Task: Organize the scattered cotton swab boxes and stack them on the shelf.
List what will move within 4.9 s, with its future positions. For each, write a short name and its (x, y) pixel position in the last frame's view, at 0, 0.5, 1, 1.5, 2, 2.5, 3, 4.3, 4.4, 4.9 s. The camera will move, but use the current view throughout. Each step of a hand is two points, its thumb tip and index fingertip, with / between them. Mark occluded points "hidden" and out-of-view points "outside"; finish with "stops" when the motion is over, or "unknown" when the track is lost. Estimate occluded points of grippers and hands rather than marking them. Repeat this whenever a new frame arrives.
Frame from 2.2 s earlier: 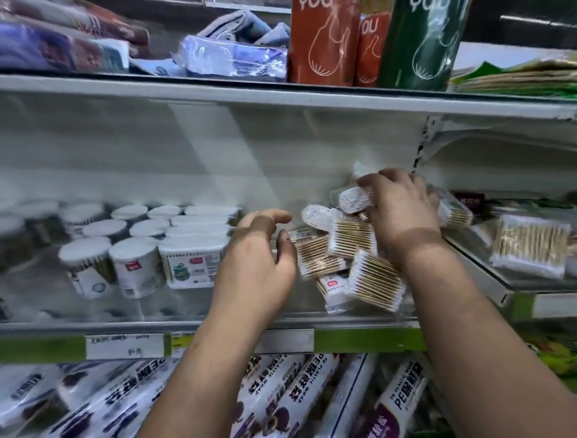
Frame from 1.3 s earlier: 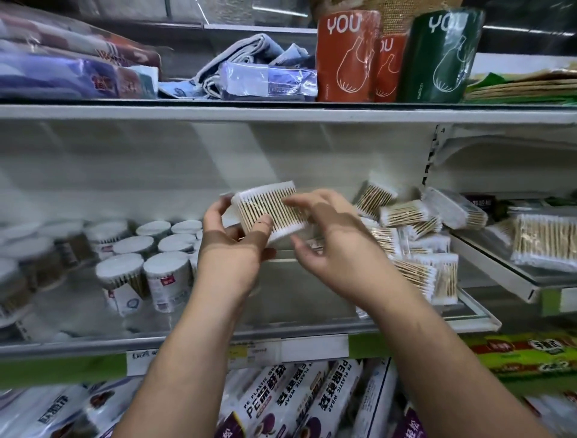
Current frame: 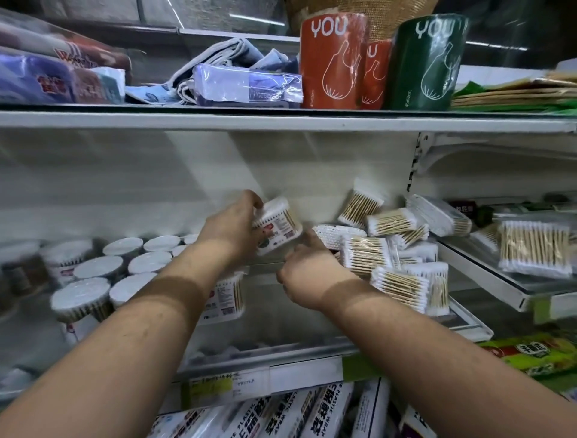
oval cotton swab box: (275, 226) (268, 253) (273, 249) (274, 246) stops
oval cotton swab box: (439, 216) (439, 216) (439, 216) (439, 216) (428, 207) (412, 187) (332, 206) (272, 261) (275, 260) (267, 262)
left hand: (271, 231)/(260, 206) (253, 252)/(261, 225) (256, 251)/(262, 226) (334, 219)/(327, 208) (400, 212)/(402, 212) (415, 175)/(398, 199) (329, 192)/(318, 190) (255, 254)/(268, 234) (259, 253)/(274, 232) (393, 278)/(363, 244)
right hand: (292, 277)/(290, 274) (295, 275)/(292, 263) (299, 284)/(292, 269) (352, 240)/(334, 234) (456, 222)/(441, 193) (407, 213)/(418, 160) (390, 207)/(374, 191) (298, 234)/(290, 228) (307, 230)/(299, 226) (394, 230)/(387, 223)

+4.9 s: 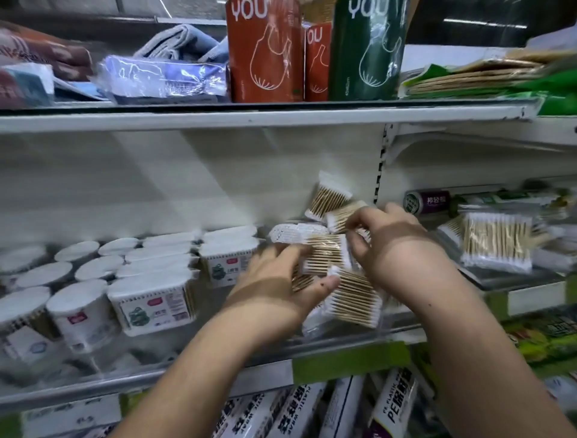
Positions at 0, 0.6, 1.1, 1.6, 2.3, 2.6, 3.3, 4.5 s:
bunch of cotton swab packets: (354, 297) (332, 283) (281, 255) (291, 250) (141, 213) (82, 189) (77, 240) (62, 254)
small bunch of cotton swab packets: (325, 255) (371, 268) (356, 275) (350, 241) (231, 238) (156, 215) (129, 235) (131, 238)
left hand: (342, 279)/(318, 242) (355, 300)/(323, 242) (317, 259)/(286, 236) (320, 264)/(283, 231) (175, 224)/(200, 222) (99, 209)/(86, 196) (75, 256)/(61, 196) (269, 257)/(274, 227)
right hand: (349, 227)/(346, 219) (369, 266)/(377, 224) (351, 287)/(376, 233) (342, 264)/(362, 226) (210, 234)/(222, 227) (110, 210)/(159, 205) (100, 184)/(158, 196) (318, 250)/(321, 219)

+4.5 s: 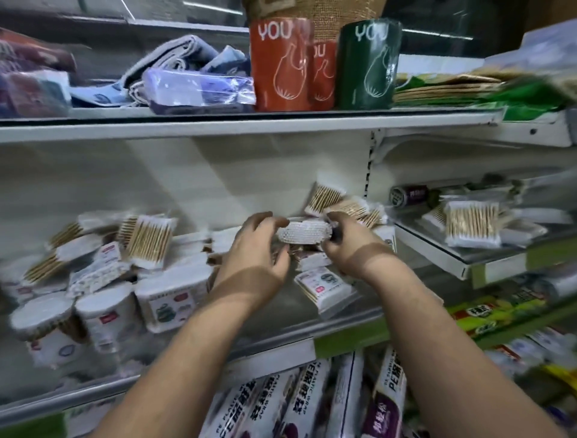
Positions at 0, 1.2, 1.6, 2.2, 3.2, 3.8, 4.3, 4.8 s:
oval cotton swab box: (305, 233) (265, 236) (233, 224) (245, 240) (233, 265) (233, 265) (233, 265) hidden
oval cotton swab box: (383, 238) (383, 238) (383, 238) (383, 238) (383, 238) (384, 237) (389, 214) (323, 219)
left hand: (286, 247)/(288, 221) (265, 247)/(260, 212) (236, 240)/(216, 201) (246, 246)/(230, 211) (337, 236)/(333, 218) (377, 242)/(380, 227) (375, 226)/(381, 204) (305, 235)/(301, 210)
right hand: (325, 240)/(324, 213) (301, 240)/(298, 225) (281, 227)/(276, 204) (276, 246)/(283, 234) (344, 242)/(338, 248) (382, 261)/(373, 256) (387, 237)/(378, 240) (318, 246)/(313, 255)

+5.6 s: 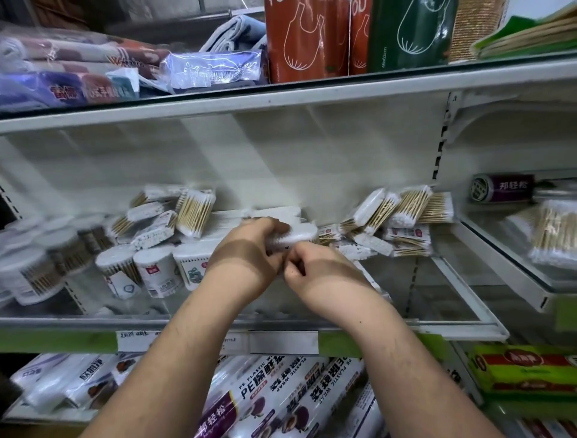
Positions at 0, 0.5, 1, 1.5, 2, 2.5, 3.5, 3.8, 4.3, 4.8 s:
oval cotton swab box: (290, 237) (295, 243) (277, 262) stops
large bunch of cotton swab packets: (401, 211) (401, 211) (401, 211) (408, 204) (404, 207) (389, 206) (404, 164) (399, 155) (374, 154) (419, 158)
left hand: (282, 252)/(287, 226) (286, 243)/(288, 231) (305, 211)/(302, 219) (383, 205)/(358, 187) (382, 212)/(353, 205) (377, 206)/(354, 191) (407, 179)/(371, 136) (398, 170)/(358, 125) (373, 171)/(338, 124) (424, 177)/(384, 117)
right hand: (286, 260)/(287, 267) (286, 264)/(282, 269) (327, 240)/(321, 249) (399, 233)/(414, 218) (414, 218)/(456, 190) (425, 190)/(414, 202) (424, 166)/(424, 153) (424, 139)/(410, 144) (401, 153)/(400, 137) (445, 161)/(447, 137)

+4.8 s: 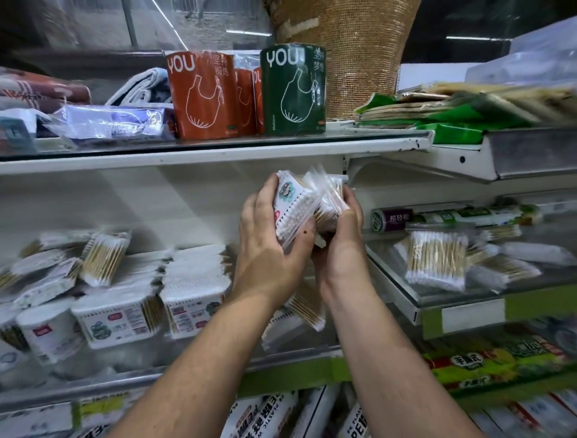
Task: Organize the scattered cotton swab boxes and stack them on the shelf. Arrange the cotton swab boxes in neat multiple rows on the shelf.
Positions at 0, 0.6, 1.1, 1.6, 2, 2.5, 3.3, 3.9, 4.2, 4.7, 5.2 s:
large bunch of cotton swab packets: (308, 204) (409, 226) (576, 249) outside (542, 217) (555, 227) (524, 228) (509, 222) (509, 222) hidden hidden
left hand: (312, 220)/(278, 170) (406, 269)/(359, 189) outside/(550, 189) outside outside outside outside (437, 256)/(430, 231) (315, 294)/(291, 259) (295, 312)/(278, 265) (246, 235)/(249, 229)
right hand: (336, 203)/(337, 183) (444, 234)/(433, 209) outside outside outside outside outside (459, 259)/(430, 250) (327, 291)/(315, 249) (290, 266)/(290, 252) (283, 246)/(277, 237)

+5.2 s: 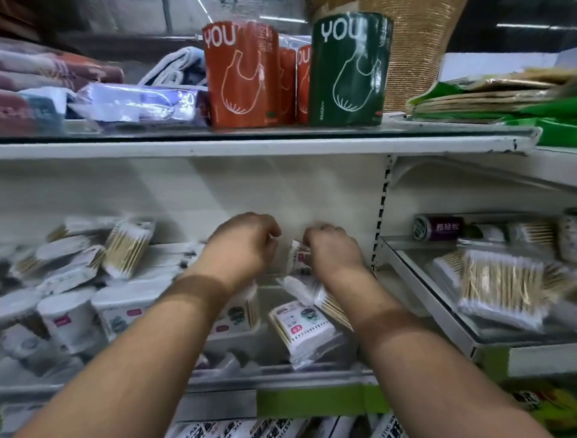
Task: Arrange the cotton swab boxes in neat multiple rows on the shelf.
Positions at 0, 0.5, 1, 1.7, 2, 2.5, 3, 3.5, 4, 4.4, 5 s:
cotton swab packet: (300, 258) (296, 253) (293, 253) stops
cotton swab packet: (296, 289) (296, 289) (296, 289) (321, 264) (323, 255) (306, 263) (324, 258) (323, 260) (321, 258) (320, 253) (320, 253)
left hand: (277, 236)/(281, 229) (279, 245)/(287, 242) stops
right hand: (314, 249)/(308, 238) (293, 258)/(302, 257) (295, 270)/(303, 267) (341, 228)/(332, 240) (317, 252)/(336, 222) (304, 273)/(322, 236) (315, 264)/(336, 245) (316, 262)/(333, 252) (327, 257)/(340, 240) (302, 262)/(303, 280) (287, 323)/(281, 295)

